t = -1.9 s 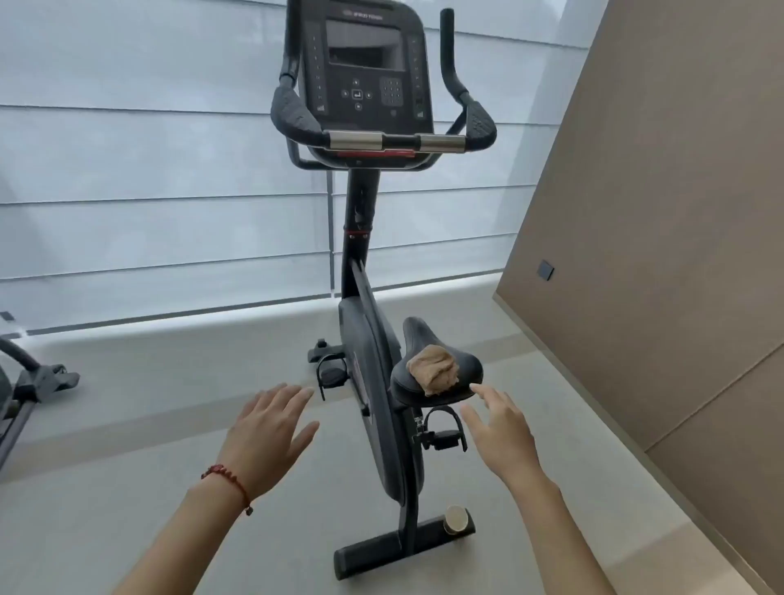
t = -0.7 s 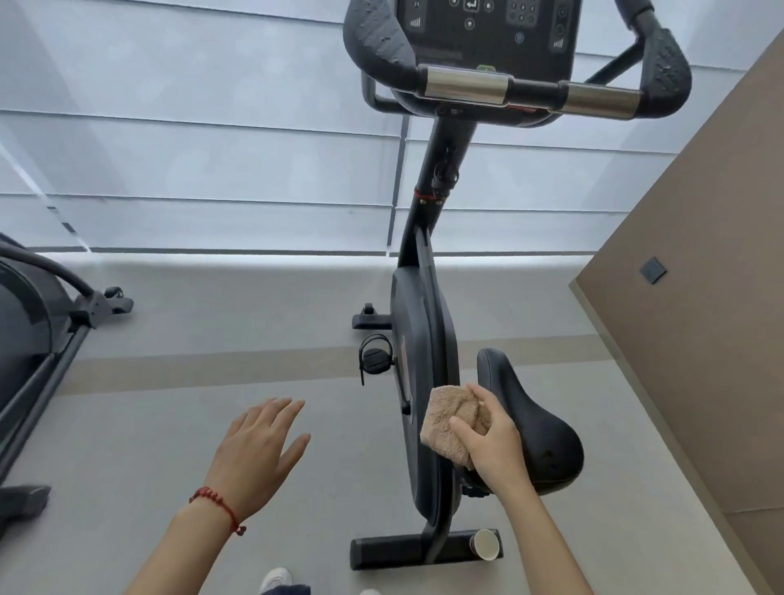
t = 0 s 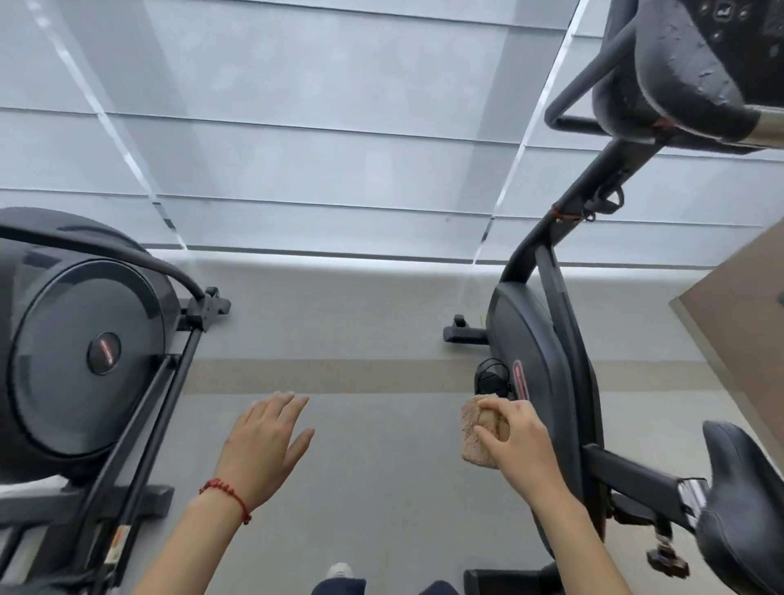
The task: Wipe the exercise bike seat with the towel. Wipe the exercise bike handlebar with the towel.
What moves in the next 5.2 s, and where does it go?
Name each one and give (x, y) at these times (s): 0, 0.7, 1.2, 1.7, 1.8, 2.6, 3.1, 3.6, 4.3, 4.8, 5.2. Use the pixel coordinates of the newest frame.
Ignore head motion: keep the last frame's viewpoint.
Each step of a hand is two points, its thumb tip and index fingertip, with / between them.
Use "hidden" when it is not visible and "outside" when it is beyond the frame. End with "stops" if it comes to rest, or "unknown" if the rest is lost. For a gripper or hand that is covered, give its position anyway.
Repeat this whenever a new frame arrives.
small tan towel: (484, 431) (469, 241) (485, 190) (499, 104) (515, 63) outside outside outside outside outside outside
left hand: (312, 408)/(294, 416) (367, 228)/(358, 229) (430, 156)/(427, 167) (475, 92)/(482, 112) (493, 76)/(504, 91) outside outside outside stops
right hand: (478, 426)/(473, 404) (464, 243)/(468, 233) (482, 199)/(490, 192) (508, 132)/(515, 112) (527, 95)/(535, 73) outside outside outside outside outside outside

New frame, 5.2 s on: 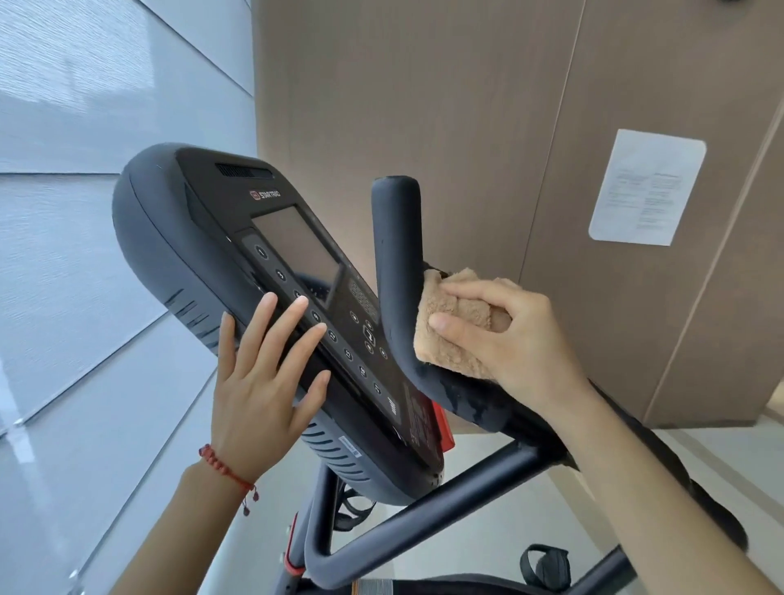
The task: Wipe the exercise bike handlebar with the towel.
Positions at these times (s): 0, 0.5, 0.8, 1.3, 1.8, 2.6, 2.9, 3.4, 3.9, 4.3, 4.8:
small tan towel: (459, 324) (456, 352) (478, 378) (533, 389) (517, 385) (460, 414) (442, 392) (437, 157) (421, 183) (448, 339) (450, 387)
left hand: (324, 358)/(314, 321) (323, 358)/(315, 322) (334, 363)/(325, 331) (339, 372)/(329, 338) (337, 377)/(331, 342) (330, 389)/(332, 355) (333, 385)/(333, 351) (335, 358)/(328, 326) (336, 357)/(329, 326) (338, 355)/(332, 324) (338, 364)/(334, 334)
right hand: (426, 313)/(433, 279) (424, 347)/(436, 304) (446, 386)/(446, 348) (500, 394)/(494, 370) (490, 379)/(496, 343) (438, 405)/(471, 380) (413, 392)/(443, 358) (413, 143)/(408, 115) (403, 158)/(391, 157) (438, 308)/(428, 301) (435, 367)/(438, 335)

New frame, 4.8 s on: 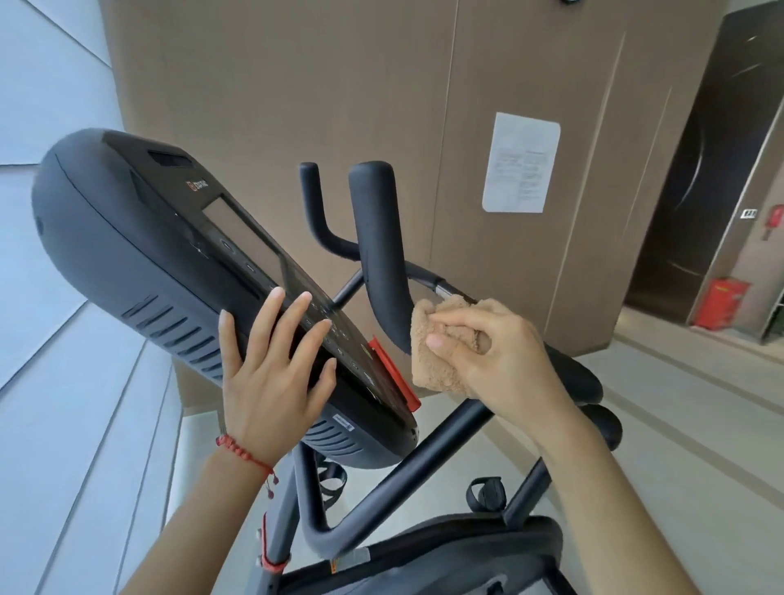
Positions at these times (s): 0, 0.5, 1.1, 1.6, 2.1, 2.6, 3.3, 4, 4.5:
small tan towel: (442, 346) (498, 373) (565, 371) (578, 371) (580, 361) (576, 360) (579, 366) (577, 376) (595, 369)
left hand: (325, 348)/(313, 321) (352, 388)/(337, 349) (531, 393)/(490, 356) (526, 392)/(491, 353) (531, 390)/(493, 353) (567, 374)/(505, 354) (576, 381)/(510, 359) (550, 396)/(511, 359) (555, 399)/(514, 366)
right hand: (428, 331)/(423, 304) (485, 373)/(493, 342) (558, 359)/(543, 357) (571, 359)/(554, 352) (575, 350)/(561, 349) (575, 346)/(558, 342) (579, 349)/(556, 349) (576, 384)/(561, 355) (593, 352)/(582, 351)

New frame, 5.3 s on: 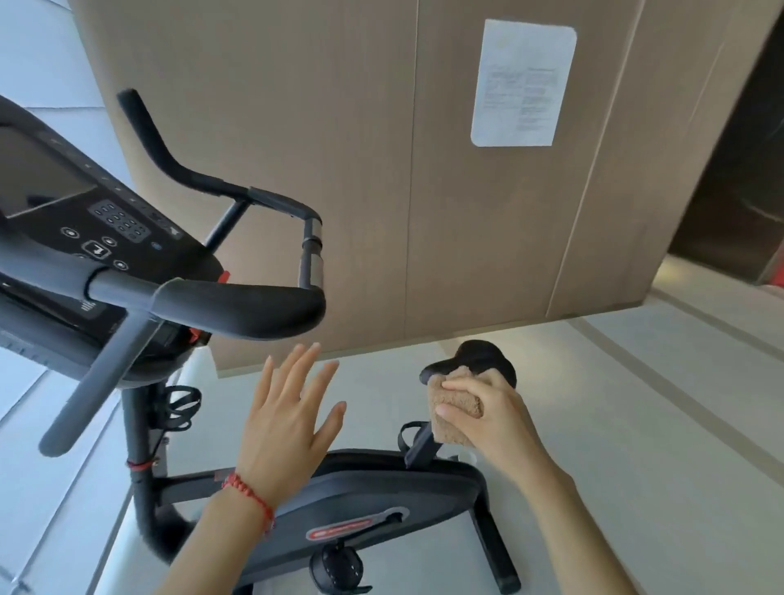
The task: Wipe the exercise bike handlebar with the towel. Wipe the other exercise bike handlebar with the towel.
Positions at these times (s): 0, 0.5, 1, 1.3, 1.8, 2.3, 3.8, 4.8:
small tan towel: (452, 406) (727, 490) (744, 430) (684, 358) (620, 294) (557, 258) (401, 226) (281, 169)
left hand: (343, 393)/(332, 366) (575, 471)/(550, 455) (615, 400)/(587, 406) (595, 345)/(573, 354) (563, 303)/(545, 310) (522, 280)/(508, 282) (410, 247)/(400, 258) (291, 176)/(266, 172)
right hand: (437, 404)/(438, 377) (718, 480)/(706, 462) (739, 421)/(728, 411) (680, 352)/(673, 347) (617, 290)/(613, 289) (555, 254)/(550, 255) (401, 225)/(393, 226) (282, 168)/(271, 161)

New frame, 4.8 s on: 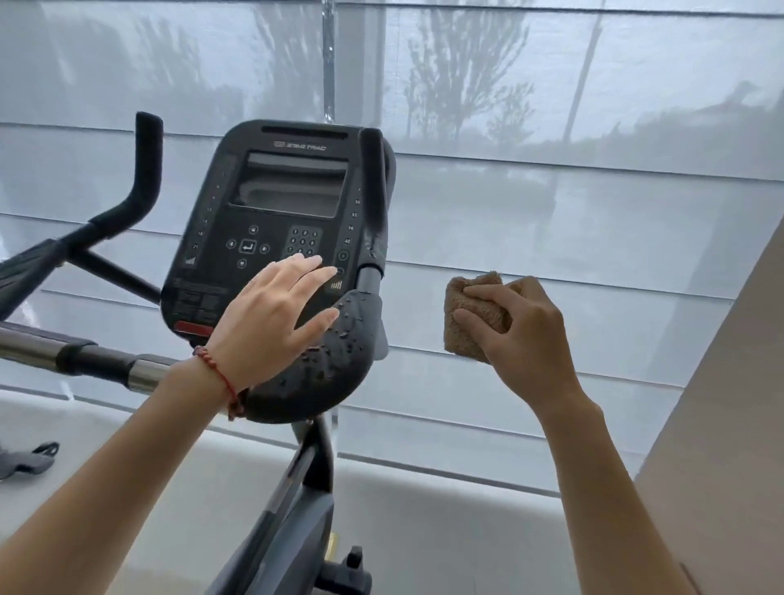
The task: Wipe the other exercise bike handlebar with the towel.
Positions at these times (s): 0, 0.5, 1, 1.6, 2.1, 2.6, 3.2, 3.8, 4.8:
small tan towel: (474, 317) (421, 238) (400, 242) (387, 200) (373, 176) (360, 176) (358, 221) (372, 239) (345, 242)
left hand: (337, 308)/(330, 273) (337, 253)/(327, 238) (328, 262)/(329, 239) (330, 257)/(332, 236) (328, 250)/(333, 232) (330, 248)/(340, 232) (330, 250)/(339, 234) stops
right hand: (458, 312)/(462, 287) (416, 225)/(418, 211) (391, 234)/(391, 221) (378, 196)/(385, 181) (362, 174)/(368, 155) (345, 183)/(351, 164) (346, 224)/(345, 210) (364, 233)/(362, 226) (333, 247)/(332, 240)

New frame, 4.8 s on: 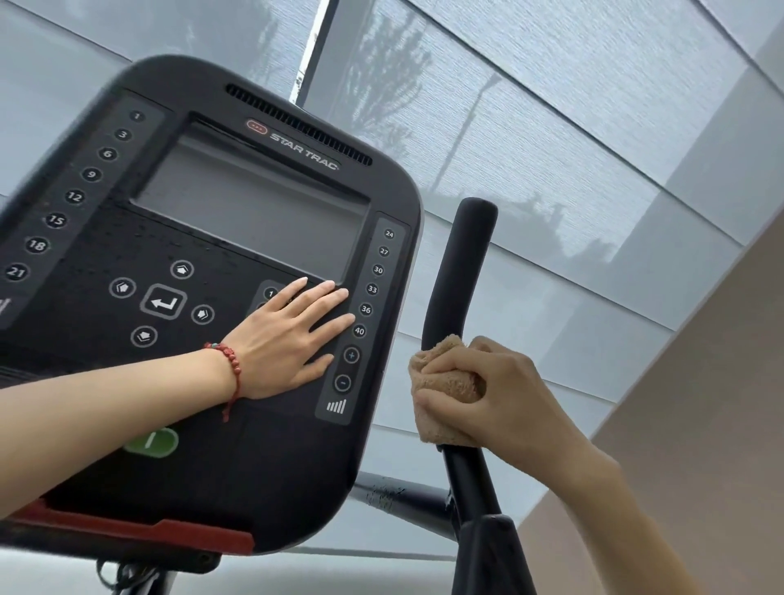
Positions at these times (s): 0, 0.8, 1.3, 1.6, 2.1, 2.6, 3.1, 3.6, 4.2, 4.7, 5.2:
small tan towel: (443, 391) (503, 205) (460, 316) (479, 342) (477, 359) (558, 485) outside outside outside outside outside
left hand: (332, 350)/(342, 314) (341, 344)/(344, 313) (336, 347)/(344, 313) (332, 351)/(343, 315) (336, 354)/(332, 323) (392, 501)/(341, 409) outside outside outside outside outside
right hand: (414, 393)/(409, 376) (477, 185)/(485, 175) (444, 317)/(455, 285) (457, 338)/(466, 313) (457, 345)/(466, 331) (537, 453)/(547, 448) outside outside/(513, 571) outside outside outside

